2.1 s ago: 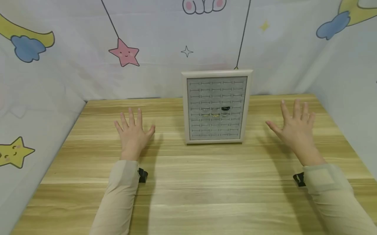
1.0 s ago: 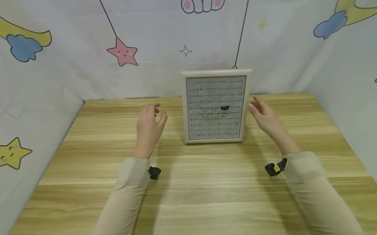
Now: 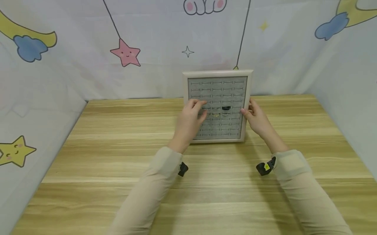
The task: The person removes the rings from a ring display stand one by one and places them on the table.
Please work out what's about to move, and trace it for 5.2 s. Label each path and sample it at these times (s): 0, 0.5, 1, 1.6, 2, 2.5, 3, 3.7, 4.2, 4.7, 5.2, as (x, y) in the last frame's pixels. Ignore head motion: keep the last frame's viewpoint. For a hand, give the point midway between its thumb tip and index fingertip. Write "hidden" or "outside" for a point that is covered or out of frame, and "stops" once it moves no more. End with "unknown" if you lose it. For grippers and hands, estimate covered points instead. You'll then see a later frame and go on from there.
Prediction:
thin silver ring: hidden hidden hidden (207, 109) (201, 105) (169, 99) (147, 113) (142, 122) (138, 127) stops
left hand: (203, 107) (207, 107) (206, 110) (204, 109) (197, 106) (166, 101) (144, 114) (136, 128) (136, 126) (138, 121) (160, 103)

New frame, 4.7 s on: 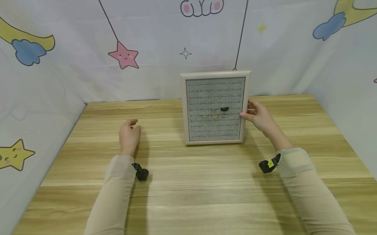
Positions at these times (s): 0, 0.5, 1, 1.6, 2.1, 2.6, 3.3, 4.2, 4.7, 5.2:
gold ring: (205, 117) (205, 117) (205, 117) (206, 117) (206, 117) (206, 117) (188, 107) (143, 118) (139, 128) (140, 131)
left hand: (137, 122) (159, 105) (192, 112) (203, 119) (203, 119) (203, 120) (185, 108) (142, 117) (137, 128) (137, 131)

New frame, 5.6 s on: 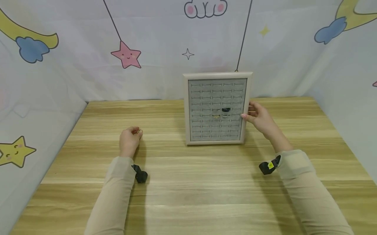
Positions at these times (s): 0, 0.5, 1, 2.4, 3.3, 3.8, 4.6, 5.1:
gold ring: (216, 117) (216, 117) (216, 117) (216, 117) (216, 117) (217, 117) (219, 121) (197, 108)
left hand: (138, 129) (138, 129) (139, 129) (156, 115) (209, 116) (214, 119) (213, 122) (194, 110)

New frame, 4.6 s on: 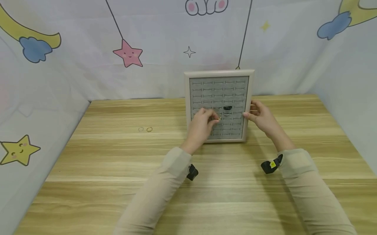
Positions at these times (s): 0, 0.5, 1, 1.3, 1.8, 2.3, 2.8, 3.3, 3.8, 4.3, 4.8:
gold ring: (220, 119) (199, 106) (157, 106) (141, 117) (131, 127) (133, 130) stops
left hand: (215, 120) (196, 108) (155, 105) (140, 116) (129, 127) (130, 129) (131, 127) (149, 109) (177, 99) (204, 108) (213, 111)

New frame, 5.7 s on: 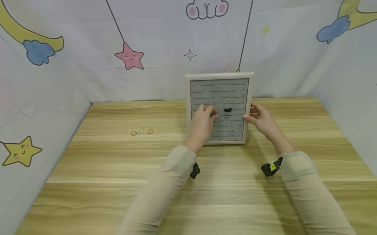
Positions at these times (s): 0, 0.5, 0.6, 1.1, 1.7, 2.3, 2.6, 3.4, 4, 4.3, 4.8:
thin metal ring: (218, 112) (219, 115) (216, 113) (191, 102) (157, 108) (133, 123) (129, 130) (128, 134) stops
left hand: (214, 116) (214, 117) (212, 115) (187, 100) (154, 108) (131, 122) (127, 129) (126, 132) (132, 119) (145, 108) (181, 98)

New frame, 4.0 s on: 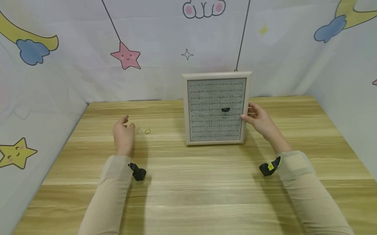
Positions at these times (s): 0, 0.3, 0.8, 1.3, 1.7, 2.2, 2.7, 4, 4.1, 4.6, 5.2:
wide black ring: (226, 110) (226, 110) (226, 110) (226, 110) (226, 110) (226, 110) (226, 111) (215, 107) (210, 105) (178, 101) (162, 119)
left hand: (129, 119) (142, 108) (178, 97) (208, 107) (218, 111) (222, 112) (223, 113) (212, 106) (208, 104) (177, 100) (161, 118)

